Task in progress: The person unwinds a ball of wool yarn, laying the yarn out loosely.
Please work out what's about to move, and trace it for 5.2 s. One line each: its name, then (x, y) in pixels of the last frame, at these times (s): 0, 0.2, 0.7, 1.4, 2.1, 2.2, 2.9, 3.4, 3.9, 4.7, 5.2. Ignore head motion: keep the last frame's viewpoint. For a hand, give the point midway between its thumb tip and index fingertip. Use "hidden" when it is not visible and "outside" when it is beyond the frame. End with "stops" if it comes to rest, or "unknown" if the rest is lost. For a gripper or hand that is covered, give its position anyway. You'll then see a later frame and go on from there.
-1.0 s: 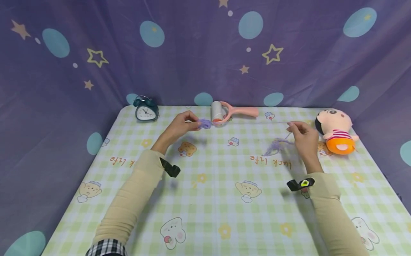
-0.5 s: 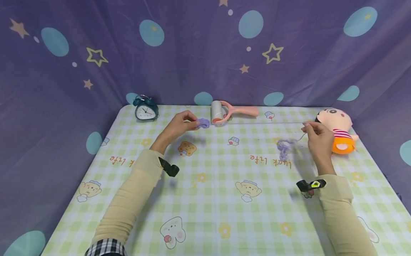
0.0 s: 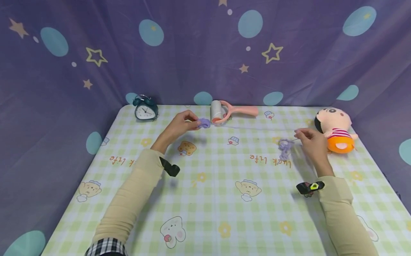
ball of purple wool yarn: (204, 123) (206, 123) (207, 124) (210, 125) (211, 125) (211, 125) (209, 129) (209, 130) stops
left hand: (194, 122) (195, 122) (198, 122) (200, 123) (201, 123) (201, 123) (202, 125) (203, 126) stops
right hand: (292, 131) (287, 135) (281, 136) (257, 124) (218, 131) (216, 133) (229, 123) (237, 119) (247, 115) (268, 113) (275, 111)

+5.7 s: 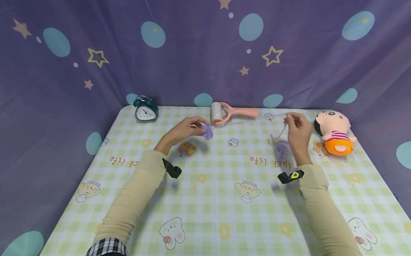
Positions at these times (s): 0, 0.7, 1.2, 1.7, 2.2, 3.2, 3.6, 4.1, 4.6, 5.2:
ball of purple wool yarn: (207, 132) (203, 131) (203, 135) (203, 136) (202, 137) (199, 124) (199, 121) (200, 120) stops
left hand: (203, 127) (198, 127) (199, 132) (200, 132) (199, 133) (192, 121) (193, 119) (193, 119) stops
right hand: (283, 114) (297, 117) (302, 115) (304, 113) (311, 112) (314, 116) (299, 128) (291, 139) (281, 126) (233, 132)

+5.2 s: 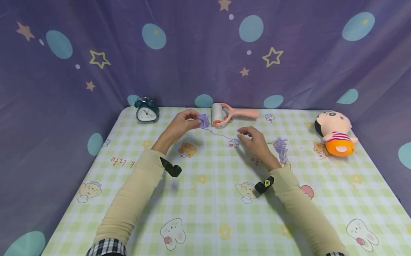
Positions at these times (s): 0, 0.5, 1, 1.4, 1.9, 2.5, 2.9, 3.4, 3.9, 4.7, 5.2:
ball of purple wool yarn: (203, 121) (204, 121) (203, 128) (204, 130) (200, 125) (196, 124) (198, 127) (193, 124) (192, 122) (194, 121) (196, 119)
right hand: (234, 133) (216, 138) (228, 131) (239, 123) (253, 120) (266, 120) (274, 118) (289, 115) (308, 117) (294, 136) (287, 136)

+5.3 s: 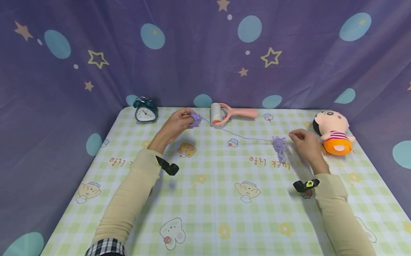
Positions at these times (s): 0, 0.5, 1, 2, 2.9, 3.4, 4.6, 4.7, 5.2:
ball of purple wool yarn: (195, 119) (198, 120) (200, 122) (195, 117) (198, 122) (193, 118) (187, 114) stops
left hand: (190, 117) (192, 117) (195, 119) (191, 114) (194, 117) (189, 115) (183, 110) (183, 110) (179, 110)
right hand: (285, 133) (261, 124) (230, 127) (232, 133) (261, 120) (276, 120) (307, 125) (308, 127) (296, 138)

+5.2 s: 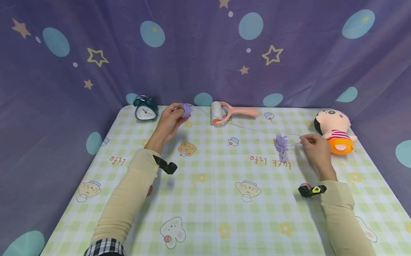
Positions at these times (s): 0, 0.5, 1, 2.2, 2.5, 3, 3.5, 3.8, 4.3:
ball of purple wool yarn: (186, 110) (190, 111) (192, 112) (199, 117) (199, 117) (195, 113) (198, 120) (197, 122) (194, 117)
left hand: (180, 108) (183, 109) (186, 109) (193, 114) (192, 114) (188, 110) (193, 116) (193, 118) (188, 113)
right hand: (298, 137) (290, 136) (267, 125) (209, 125) (211, 125) (223, 130) (237, 121) (247, 115) (257, 115)

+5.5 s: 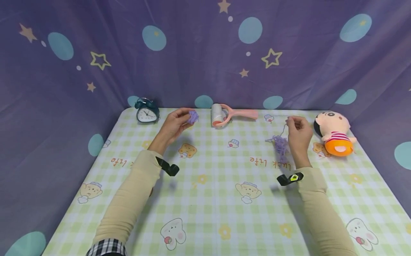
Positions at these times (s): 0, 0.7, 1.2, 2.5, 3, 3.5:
ball of purple wool yarn: (193, 117) (187, 114) (187, 114) (183, 110) (186, 110) (190, 111)
left hand: (187, 113) (181, 110) (180, 110) (177, 106) (179, 107) (185, 107)
right hand: (285, 118) (302, 120) (311, 120) (294, 139) (292, 137) (275, 121)

